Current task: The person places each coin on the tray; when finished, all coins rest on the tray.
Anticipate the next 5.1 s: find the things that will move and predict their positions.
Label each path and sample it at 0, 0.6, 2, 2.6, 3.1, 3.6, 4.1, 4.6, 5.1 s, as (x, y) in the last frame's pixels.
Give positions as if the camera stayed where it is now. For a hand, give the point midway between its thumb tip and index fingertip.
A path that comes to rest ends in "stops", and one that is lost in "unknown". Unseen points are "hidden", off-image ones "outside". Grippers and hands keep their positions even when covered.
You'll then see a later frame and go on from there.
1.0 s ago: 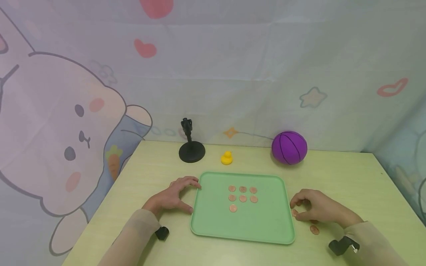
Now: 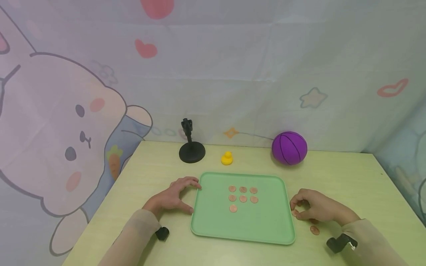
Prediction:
copper coin: (295, 213) (295, 213) (299, 207) (300, 206) (300, 205) (301, 204) (288, 197) (266, 201) (251, 207)
right hand: (287, 207) (287, 207) (289, 204) (289, 202) (291, 204) (292, 201) (280, 194) (260, 198) (246, 205)

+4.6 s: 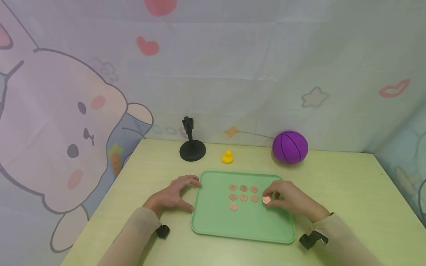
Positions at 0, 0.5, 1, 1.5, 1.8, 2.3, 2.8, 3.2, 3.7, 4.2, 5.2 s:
copper coin: (266, 199) (251, 206) (245, 208) stops
right hand: (260, 197) (247, 203) (243, 206) (242, 205) (240, 204) (241, 201) (262, 193) (279, 195) (292, 200) (303, 209) (303, 212)

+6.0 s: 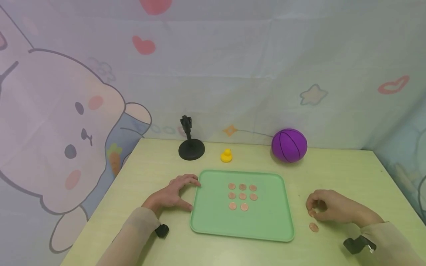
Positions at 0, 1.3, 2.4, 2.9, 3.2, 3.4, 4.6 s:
copper coin: (312, 213) (308, 200) (305, 196) (288, 193) (273, 198) (267, 199) (257, 207)
right hand: (303, 208) (298, 198) (296, 194) (280, 191) (267, 195) (262, 197) (252, 204)

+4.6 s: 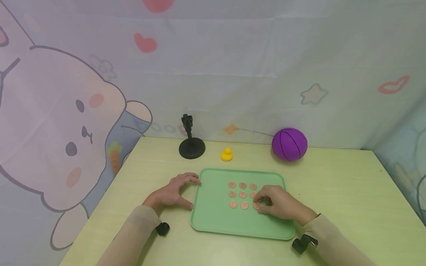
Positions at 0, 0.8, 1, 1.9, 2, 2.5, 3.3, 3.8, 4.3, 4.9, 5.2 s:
copper coin: (313, 225) (313, 225) (313, 225) (313, 225) (313, 225) (313, 225) (312, 222) (312, 221) (311, 214) (310, 210) (310, 210)
right hand: (252, 202) (252, 199) (261, 196) (296, 207) (298, 210) (302, 216) (302, 216) (303, 217) (300, 210) stops

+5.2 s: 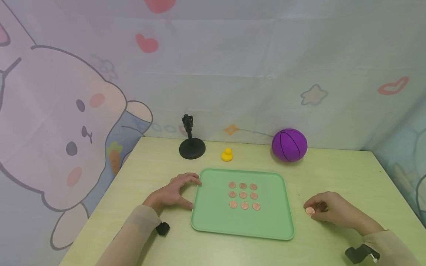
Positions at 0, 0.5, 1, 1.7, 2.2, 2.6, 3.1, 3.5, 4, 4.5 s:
copper coin: (310, 211) (309, 212) (302, 205) (274, 203) (258, 205) (247, 209) (239, 213) (237, 215) stops
right hand: (299, 208) (299, 209) (293, 201) (268, 199) (252, 201) (243, 206) (238, 209) (235, 211) (231, 212) (237, 205)

